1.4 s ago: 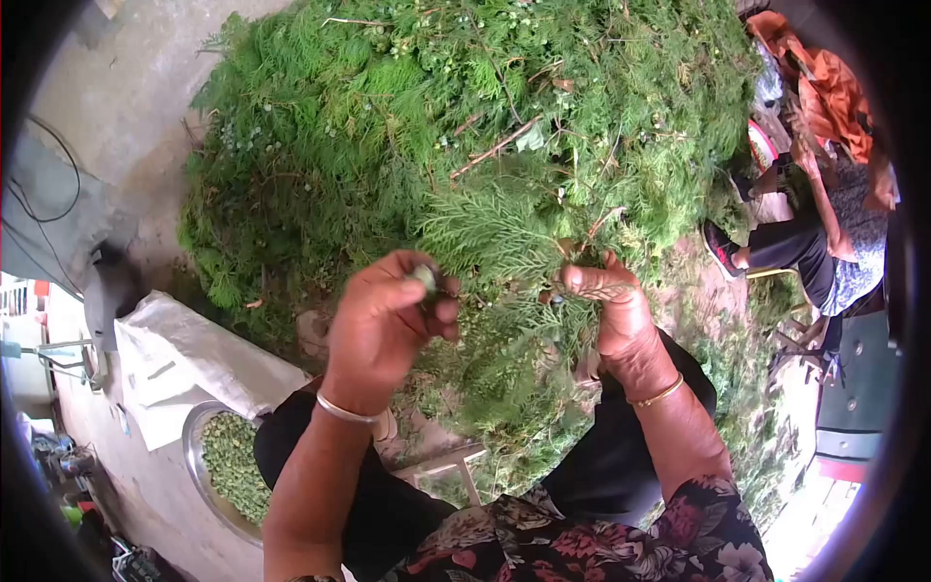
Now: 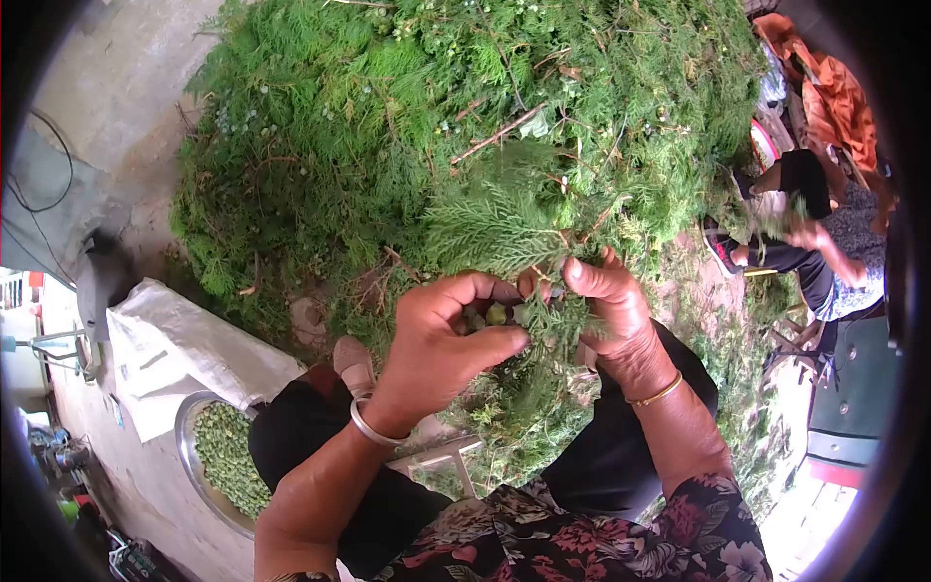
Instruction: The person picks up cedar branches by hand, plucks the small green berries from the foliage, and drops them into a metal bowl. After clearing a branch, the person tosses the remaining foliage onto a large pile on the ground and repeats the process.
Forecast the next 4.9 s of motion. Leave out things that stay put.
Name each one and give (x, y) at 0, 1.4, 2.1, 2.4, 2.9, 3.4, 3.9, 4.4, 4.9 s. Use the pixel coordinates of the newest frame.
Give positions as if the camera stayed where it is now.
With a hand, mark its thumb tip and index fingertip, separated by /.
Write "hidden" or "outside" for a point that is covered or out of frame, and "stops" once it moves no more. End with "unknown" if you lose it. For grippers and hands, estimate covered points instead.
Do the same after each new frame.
green cedar branch: (538, 274) (553, 254) (498, 273) (501, 271) (502, 274) (502, 277) (507, 284) (499, 277) (536, 274)
handful of green cedar berries: (495, 314) (392, 285) (441, 327) (458, 341) (465, 338) (486, 342) (486, 333) (476, 341) (472, 338)
left hand: (520, 336)/(516, 313) (390, 264)/(410, 255) (452, 276)/(450, 262) (481, 288)/(507, 280) (487, 295)/(509, 273) (498, 291)/(521, 268) (495, 283)/(538, 279) (497, 298)/(511, 303) (482, 344)/(495, 319)
right hand: (570, 266)/(543, 243) (597, 219)/(595, 215) (540, 244)/(537, 230) (541, 244)/(536, 232) (536, 258)/(530, 243) (541, 253)/(530, 247) (536, 263)/(527, 252) (524, 271)/(520, 256) (574, 234)/(572, 225)

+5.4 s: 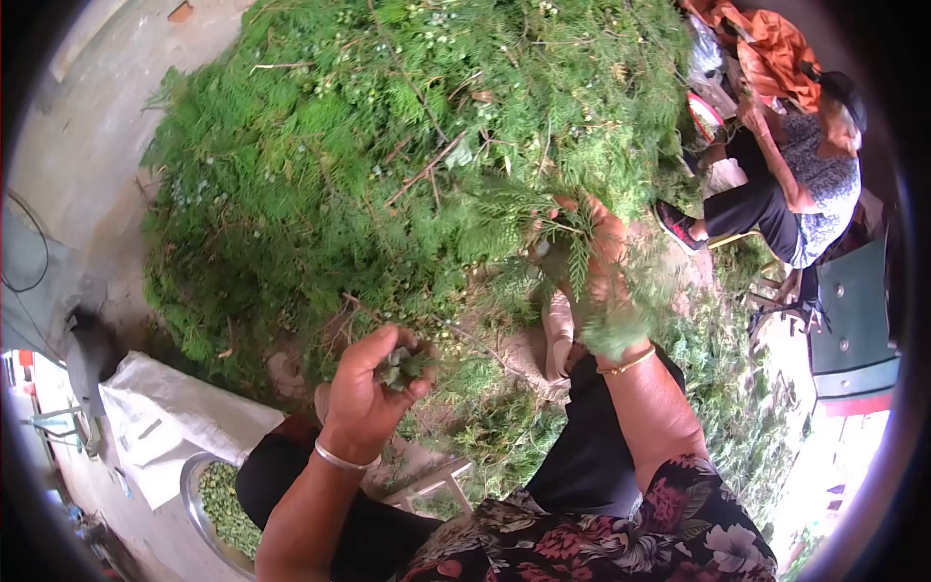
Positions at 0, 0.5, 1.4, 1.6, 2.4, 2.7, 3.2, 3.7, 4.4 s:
green cedar branch: (560, 247) (497, 292) (489, 308) (489, 306) (514, 354) (517, 337) (496, 330) (526, 348) (465, 363)
handful of green cedar berries: (402, 367) (442, 335) hidden hidden hidden hidden hidden hidden (422, 320)
left hand: (385, 325)/(408, 341) (470, 339)/(466, 325) (474, 345)/(478, 327) (476, 330)/(471, 320) (485, 370)/(493, 349) (463, 382)/(469, 366) (475, 344)/(476, 340) (455, 350)/(468, 330) (429, 326)/(429, 316)
right hand: (586, 198)/(581, 206) (515, 223)/(494, 241) (513, 227)/(485, 253) (515, 227)/(495, 256) (494, 253)/(499, 295) (521, 237)/(515, 271) (496, 256)/(483, 278) (512, 245)/(519, 288) (427, 356)/(452, 339)

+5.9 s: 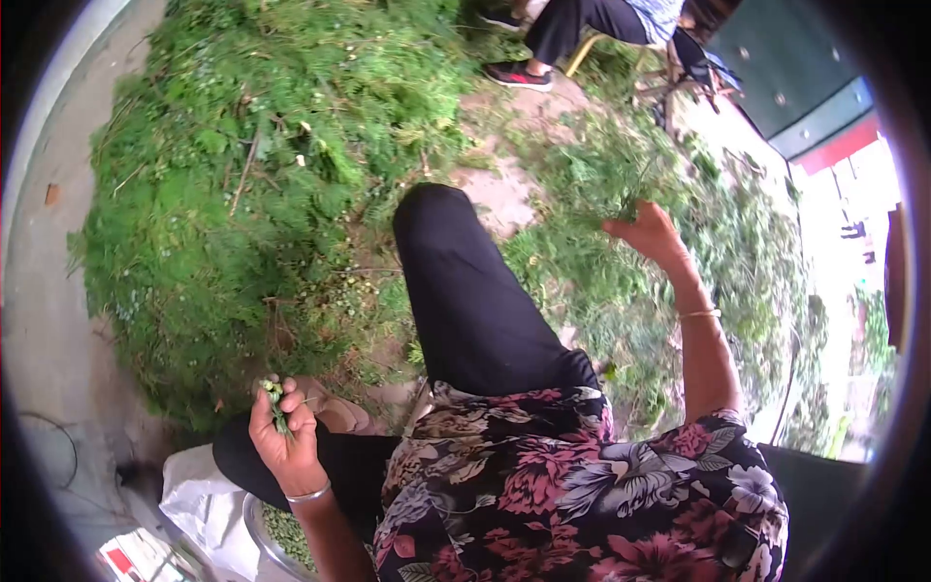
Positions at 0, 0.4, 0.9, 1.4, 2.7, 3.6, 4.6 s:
handful of green cedar berries: (275, 400) (337, 387) (398, 347) (328, 297) hidden hidden hidden
left hand: (257, 390)/(272, 377) (321, 372)/(331, 363) (420, 379)/(390, 334) (305, 287)/(321, 287) (177, 428)/(180, 428) (380, 290)/(377, 293) (378, 255)/(379, 255)
right hand: (611, 231)/(635, 221) (435, 349)/(448, 289) (408, 393)/(423, 367) (552, 280)/(550, 298) (355, 174)/(365, 165) (340, 302)/(331, 291) (349, 290)/(343, 278)

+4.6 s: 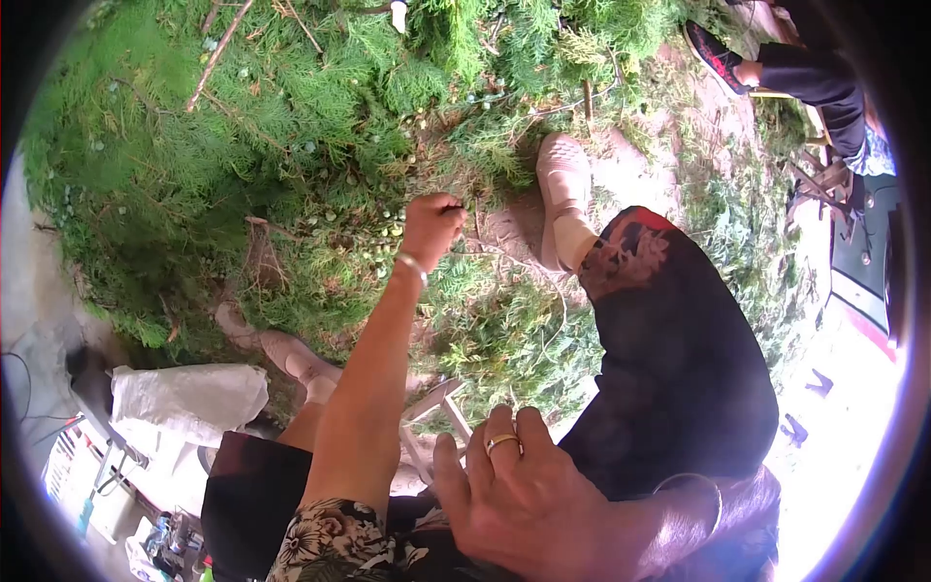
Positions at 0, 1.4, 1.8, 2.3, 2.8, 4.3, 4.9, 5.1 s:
a few green cedar berries: hidden (451, 291) (482, 293) (407, 381) (141, 508) hidden hidden hidden
clump of cedar bits and berries: (375, 233) (375, 233) (375, 233) (375, 233) (375, 233) (378, 221) (247, 349) (220, 496)
thin pale twig with berries: hidden hidden hidden hidden hidden hidden (144, 253) (72, 446)
left hand: (454, 212)/(455, 211) (452, 285)/(450, 285) (488, 295)/(488, 291) (377, 384)/(410, 325) (136, 517)/(123, 491) (402, 240)/(400, 216) (199, 349)/(225, 301) (174, 550)/(183, 489)
right hand: (476, 487)/(458, 438) (477, 518)/(468, 467) (473, 492)/(474, 463) (514, 386)/(507, 323) (318, 491)/(406, 501) (467, 467)/(451, 424) (404, 426)/(361, 396) (209, 474)/(184, 419)

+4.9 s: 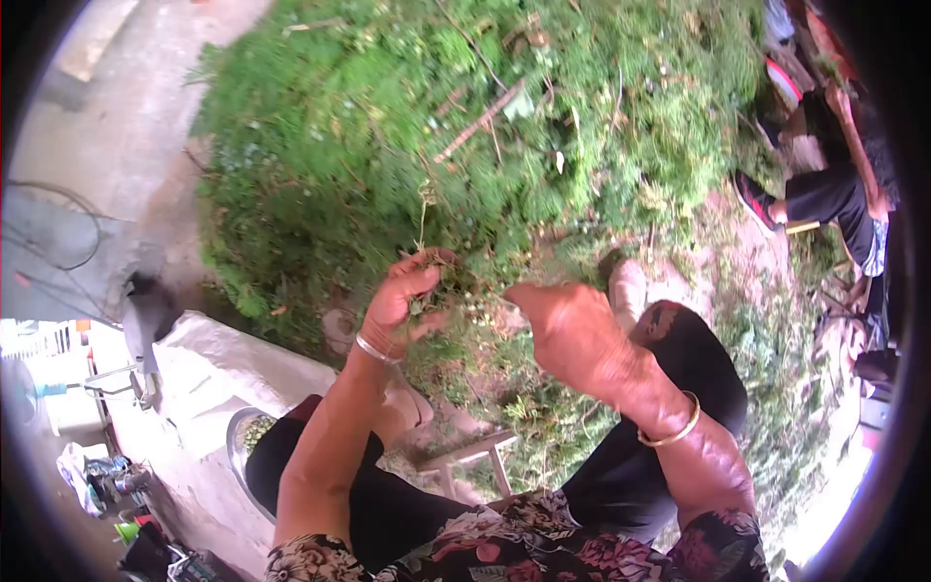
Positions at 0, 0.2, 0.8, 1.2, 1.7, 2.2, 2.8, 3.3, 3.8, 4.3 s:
clump of cedar bits and berries: (433, 298) (418, 335) (468, 367) (492, 375) (428, 282) (438, 275) (429, 282) (439, 289) (444, 295) (442, 299)
thin pale twig with berries: (425, 211) (407, 230) (447, 281) (568, 185) hidden hidden hidden hidden hidden hidden
left hand: (433, 269)/(451, 259) (415, 313)/(440, 293) (452, 360)/(488, 347) (478, 338)/(513, 341) (373, 249)/(425, 237) (385, 248)/(426, 238) (370, 256)/(413, 248) (381, 263)/(429, 252) (391, 263)/(443, 259) (389, 267)/(435, 264)
right hand: (542, 327)/(528, 306) (512, 260)/(501, 248) (473, 235)/(445, 240) (582, 160)/(570, 166) (501, 314)/(491, 291) (466, 320)/(460, 296) (476, 303)/(454, 287) (484, 281)/(483, 258) (493, 274)/(487, 270) (494, 271)/(491, 271)

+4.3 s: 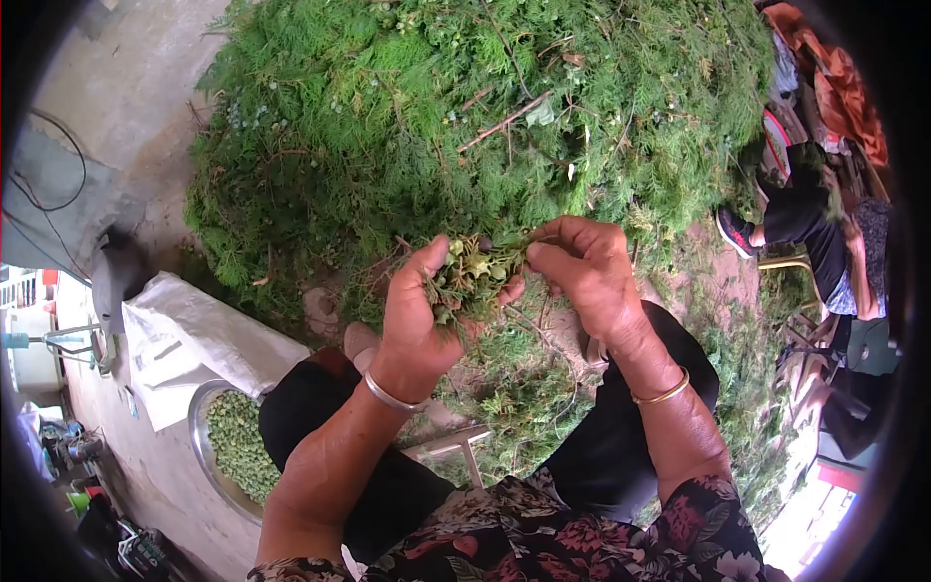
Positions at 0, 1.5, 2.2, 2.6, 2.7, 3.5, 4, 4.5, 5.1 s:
clump of cedar bits and berries: (471, 275) (483, 284) (484, 290) (482, 305) (484, 302) (460, 270) (468, 282) (476, 284) (488, 289)
left hand: (435, 235)/(479, 238) (461, 242)/(501, 250) (475, 252)/(507, 255) (481, 263)/(505, 265) (474, 262)/(501, 265) (421, 227)/(471, 219) (442, 237)/(491, 236) (453, 242)/(498, 243) (462, 247)/(509, 246)
right hand: (533, 252)/(528, 251) (536, 284)/(532, 268) (514, 285)/(524, 266) (516, 286)/(521, 268) (522, 280)/(524, 265) (514, 291)/(519, 281) (511, 285)/(493, 258) (563, 243)/(561, 233) (530, 278)/(530, 268)

